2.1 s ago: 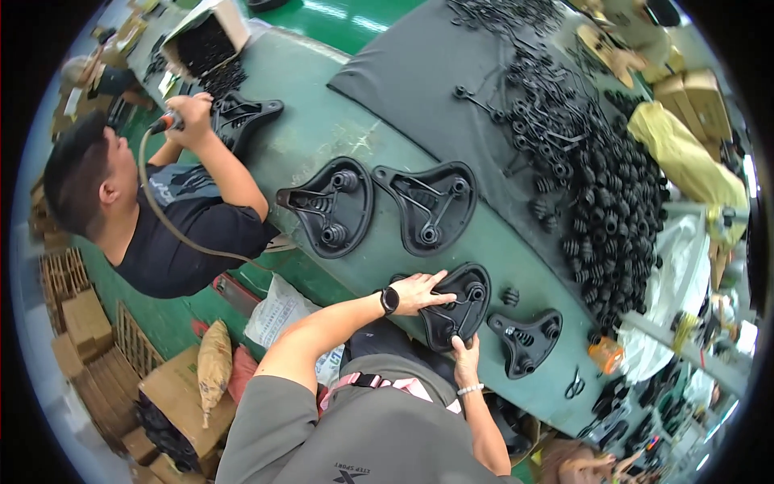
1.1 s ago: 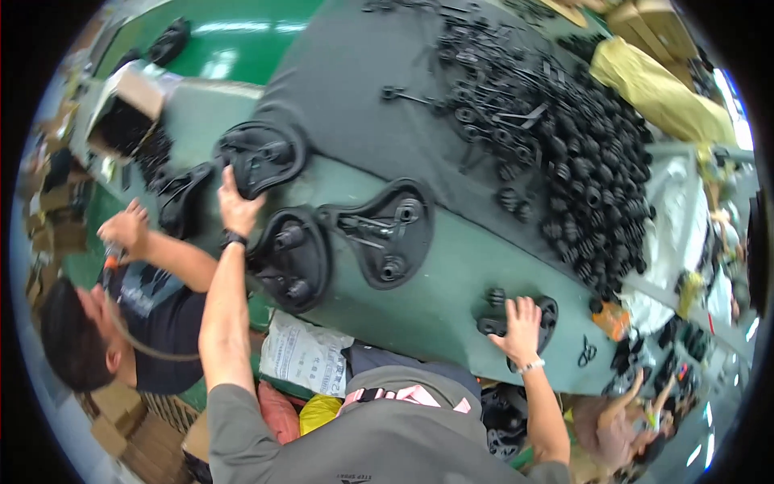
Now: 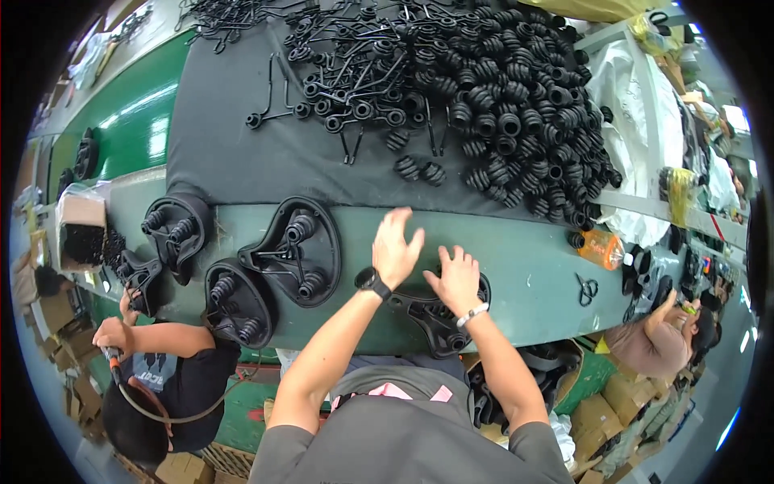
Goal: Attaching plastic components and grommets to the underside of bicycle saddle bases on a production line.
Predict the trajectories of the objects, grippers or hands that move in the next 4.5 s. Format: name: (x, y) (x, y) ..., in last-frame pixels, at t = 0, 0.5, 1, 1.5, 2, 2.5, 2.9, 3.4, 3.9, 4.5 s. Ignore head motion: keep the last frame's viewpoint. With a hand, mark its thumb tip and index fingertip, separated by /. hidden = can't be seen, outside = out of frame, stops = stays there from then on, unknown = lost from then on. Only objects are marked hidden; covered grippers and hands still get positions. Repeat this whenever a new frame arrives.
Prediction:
black wire saddle rail: hidden (332, 105) (376, 167) (443, 350) (444, 324) (452, 318) (462, 324) (456, 319) (447, 319) (455, 329)
black ribbed rubber spring: (465, 253) (480, 236) stops
left hand: (420, 232)/(407, 211) (350, 134)/(343, 113) (377, 195)/(362, 183) (438, 371)/(439, 341) (405, 318)/(409, 292) (397, 316)/(401, 288) (471, 309)/(458, 271) (470, 302)/(454, 258) (457, 300)/(441, 260) (384, 324)/(384, 279)
right hand: (428, 273)/(442, 255) (472, 243)/(481, 238) (508, 219)/(509, 211) (468, 336)/(486, 317) (433, 321)/(436, 310) (419, 317)/(420, 306) (445, 349)/(468, 327) (435, 344)/(466, 323) (425, 344)/(460, 321) (445, 335)/(481, 310)

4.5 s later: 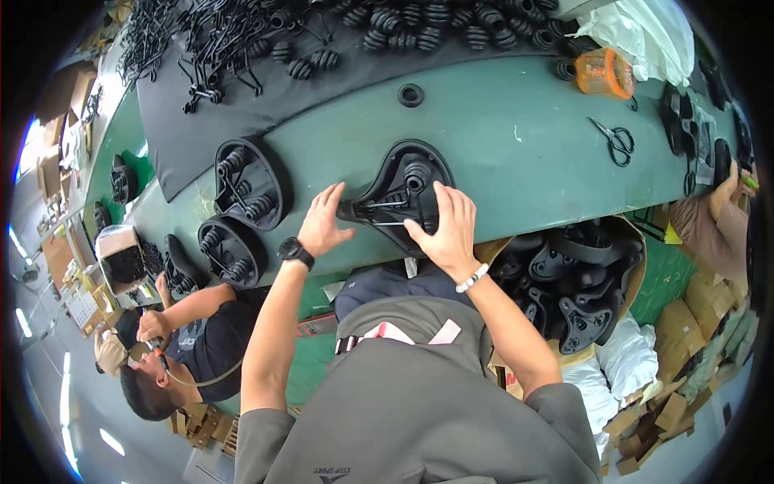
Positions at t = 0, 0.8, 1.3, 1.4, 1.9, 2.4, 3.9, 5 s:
black bicycle saddle base: (404, 197) (404, 195) (408, 193) (399, 196) (403, 204) (227, 189) (175, 214) (175, 214)
black wire saddle rail: (397, 208) (395, 202) (415, 196) (407, 199) (395, 215) (213, 205) (168, 219) (168, 219)
left hand: (354, 230)/(339, 183) (390, 224)/(371, 165) (433, 166)/(411, 143) (428, 167)/(399, 134) (429, 193)/(388, 147) (205, 157)/(152, 144) (274, 257)/(264, 242) (515, 293)/(526, 265)
right hand: (409, 224)/(442, 180) (409, 228)/(441, 198) (419, 238)/(437, 225) (413, 238)/(444, 217) (433, 237)/(456, 199) (261, 202)/(288, 164) (297, 184)/(314, 167) (557, 295)/(554, 290)

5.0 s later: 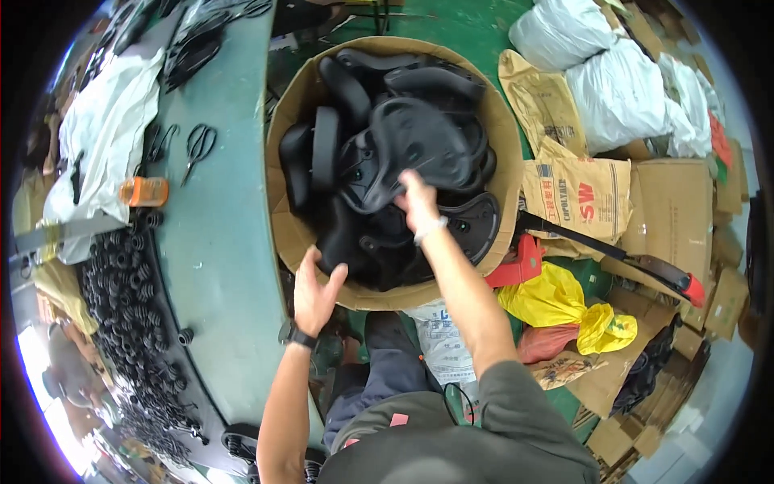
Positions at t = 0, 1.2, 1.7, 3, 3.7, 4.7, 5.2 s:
black bicycle saddle base: (414, 148) (280, 358) (273, 372) (265, 390) (270, 390) (245, 398) (245, 398)
black bicycle saddle base: hidden (301, 232) (226, 298) (209, 309) stops
black ribbed rubber spring: (187, 336) (187, 336) (187, 336) (228, 376) (246, 379) (238, 388) (233, 393)
black ribbed rubber spring: hidden hidden hidden (280, 394) (283, 370) (277, 387) (277, 387)
black ribbed rubber spring: hidden hidden hidden hidden hidden (201, 372) (197, 313)
black ribbed rubber spring: hidden hidden hidden hidden hidden (196, 389) (210, 337)
left hand: (341, 271)/(314, 251) (276, 378)/(274, 378) (266, 384)/(262, 390) (278, 390)/(274, 393) (292, 367)/(274, 365) (200, 386)/(200, 378) (208, 339)/(216, 321)
right hand: (404, 172)/(401, 174) (370, 256)/(353, 228) (237, 281)/(235, 278) (243, 378)/(219, 376) (259, 374)/(242, 377) (209, 385)/(206, 373) (194, 306)/(192, 305)

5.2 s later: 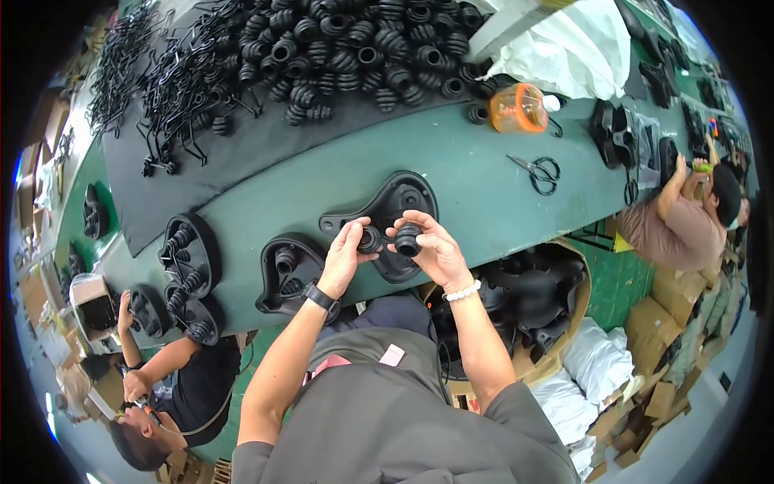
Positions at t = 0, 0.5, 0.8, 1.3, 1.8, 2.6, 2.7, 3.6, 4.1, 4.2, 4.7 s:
black bicycle saddle base: (389, 218) (383, 223) (384, 224) (400, 234) (399, 228) (396, 239) stops
black wire saddle rail: hidden hidden hidden hidden hidden (178, 106) (171, 119) (290, 275) (290, 273) (291, 272) (299, 278)
black ribbed rubber spring: (409, 238) (411, 203) (413, 202) (413, 208) stops
black ribbed rubber spring: (368, 240) (406, 258) (410, 260) (418, 265) stops
left hand: (355, 225)/(372, 222) (415, 267)/(417, 249) (402, 260)/(402, 232) (357, 260)/(351, 232) (289, 282)/(276, 261) (276, 284)/(264, 271) (264, 274)/(253, 262) (279, 294)/(257, 269) (281, 294)/(269, 268) (281, 292)/(268, 267) (314, 251)/(289, 230)
right hand: (420, 237)/(404, 213) (404, 214)/(409, 188) (411, 211)/(433, 179) (434, 229)/(455, 210) (376, 260)/(357, 231) (181, 101)/(184, 91) (167, 109)/(172, 97) (290, 281)/(285, 273) (282, 287)/(276, 278) (281, 283)/(272, 273) (316, 308)/(341, 274)

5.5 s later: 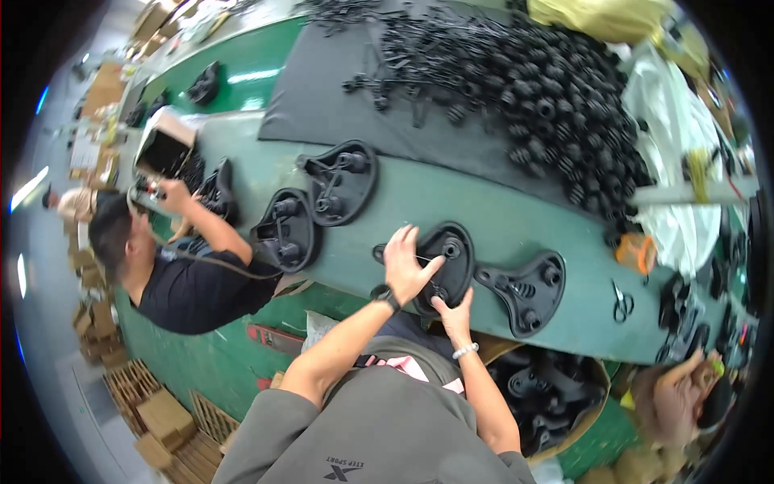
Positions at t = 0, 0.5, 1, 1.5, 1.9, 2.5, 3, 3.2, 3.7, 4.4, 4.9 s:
black bicycle saddle base: (438, 269) (448, 233) (258, 155) (267, 181) (255, 172) stops
black bicycle saddle base: (527, 292) (527, 292) (527, 292) (531, 288) (459, 270) (436, 245) (450, 264) (453, 265) (453, 264) (451, 265) (461, 265)
black wire saddle rail: (435, 266) (447, 239) (252, 154) (262, 179) (250, 168) stops
black wire saddle rail: hidden hidden hidden hidden (367, 88) (411, 176) (449, 275) (443, 263) (453, 264) (453, 267) (459, 264)
black ribbed rubber spring: (452, 248) (477, 229) (272, 132) (277, 165) (263, 151) stops
black ribbed rubber spring: (435, 296) (440, 273) (249, 181) (258, 203) (248, 189) stops
black ribbed rubber spring: (551, 275) (551, 275) (551, 275) (551, 277) (477, 253) (475, 250) (474, 247) (474, 247) (470, 248) (481, 248) (488, 248)
black ribbed rubber spring: (530, 319) (530, 319) (530, 319) (490, 306) (455, 294) hidden hidden hidden (456, 294) stops
left hand: (440, 260)/(413, 227) (425, 257)/(411, 237) (245, 170)/(246, 170) (248, 193)/(250, 189) (370, 96)/(353, 72) (410, 198)/(407, 208) (403, 273)/(401, 242) (409, 273)/(414, 243) (453, 266)/(445, 225) (484, 253)/(474, 221) (431, 267)/(431, 266)
right hand: (431, 297)/(466, 284) (437, 280)/(462, 266) (377, 227)/(400, 197) (491, 298)/(493, 271) (412, 280)/(412, 254) (412, 222)/(451, 193) (452, 288)/(453, 271) (435, 271)/(436, 260) (454, 296)/(484, 278) (452, 297)/(487, 292) (486, 257)/(501, 251)

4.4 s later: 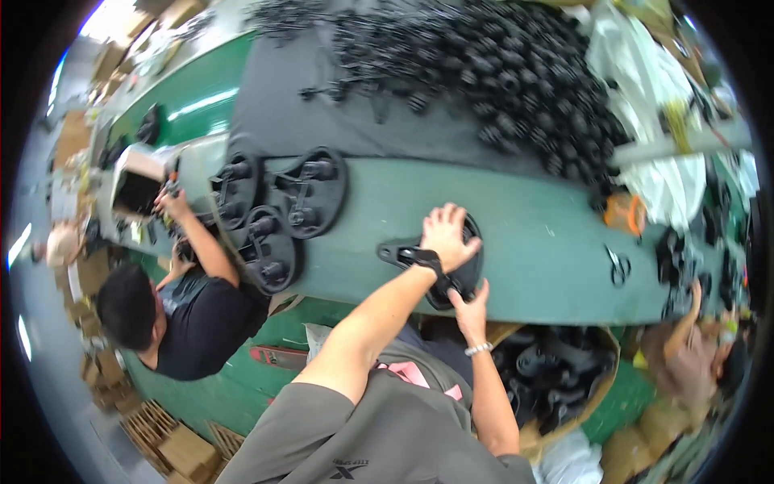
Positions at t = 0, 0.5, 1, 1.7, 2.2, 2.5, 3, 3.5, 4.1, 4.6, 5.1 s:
black bicycle saddle base: (443, 257) (451, 256) (435, 244) (264, 115) stops
black bicycle saddle base: hidden hidden hidden hidden hidden (541, 355) (533, 357) (540, 385) (418, 261) (406, 259) (407, 260)
black bicycle saddle base: hidden hidden hidden hidden hidden hidden hidden hidden (506, 344) (534, 349) (500, 290)
black wire saddle rail: (445, 259) (446, 255) (431, 246) (254, 111) stops
black ribbed rubber spring: (470, 236) (476, 235) (474, 245) (273, 88) hidden hidden hidden hidden hidden (263, 91) (263, 91)
black ribbed rubber spring: (453, 286) (454, 286) (429, 282) (268, 126) hidden hidden hidden hidden hidden (258, 128) (258, 128)
left hand: (475, 241)/(460, 209) (423, 261)/(423, 260) (415, 271)/(409, 242) (267, 135)/(266, 134) (253, 160)/(255, 154) (397, 291)/(399, 285) (426, 338)/(429, 328) (510, 379)/(504, 357) (393, 277)/(380, 282) (398, 281)/(392, 285) (394, 281)/(390, 280)
right hand: (448, 289)/(484, 278) (478, 244)/(492, 235) (462, 272)/(474, 262) (416, 269)/(425, 259) (441, 305)/(448, 302) (485, 353)/(485, 356) (512, 356)/(508, 353) (484, 389)/(489, 378) (485, 351)/(498, 358) (531, 346)/(546, 329) (497, 216)/(503, 187)

